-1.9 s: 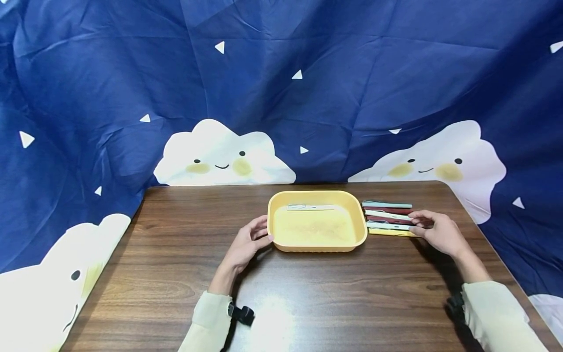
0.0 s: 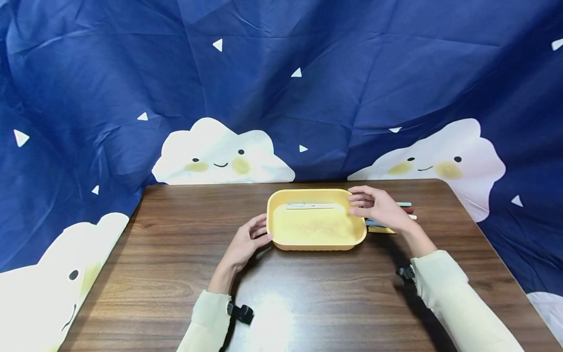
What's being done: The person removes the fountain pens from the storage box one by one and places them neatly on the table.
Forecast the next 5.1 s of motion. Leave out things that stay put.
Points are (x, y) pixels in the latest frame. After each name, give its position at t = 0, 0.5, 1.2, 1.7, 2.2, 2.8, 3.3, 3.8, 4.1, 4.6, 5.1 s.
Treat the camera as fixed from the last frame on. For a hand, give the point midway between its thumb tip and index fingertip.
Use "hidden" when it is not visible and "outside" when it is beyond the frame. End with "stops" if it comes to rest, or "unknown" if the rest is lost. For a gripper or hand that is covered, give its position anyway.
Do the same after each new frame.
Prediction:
pale blue-white fountain pen: (310, 206) (310, 206) (310, 206) (310, 209) (309, 212) (305, 209) (304, 209) (305, 211) (309, 211) (323, 214) (327, 215)
right hand: (355, 201) (342, 202) (329, 202) (327, 209) (327, 217) (324, 218) (325, 216) (327, 218) (333, 219) (346, 221) (350, 223)

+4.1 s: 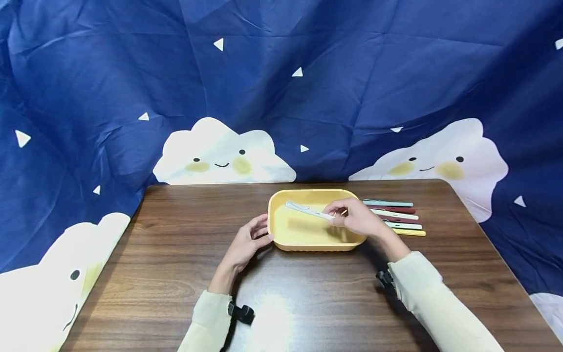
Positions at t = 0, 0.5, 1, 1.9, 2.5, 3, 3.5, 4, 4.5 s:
pale blue-white fountain pen: (311, 211) (324, 214) (328, 215) (341, 218) (353, 223) (365, 226) (376, 228) (385, 229) (393, 232)
right hand: (334, 219) (348, 221) (352, 223) (363, 228) (375, 232) (387, 236) (397, 237) (406, 238) (413, 240)

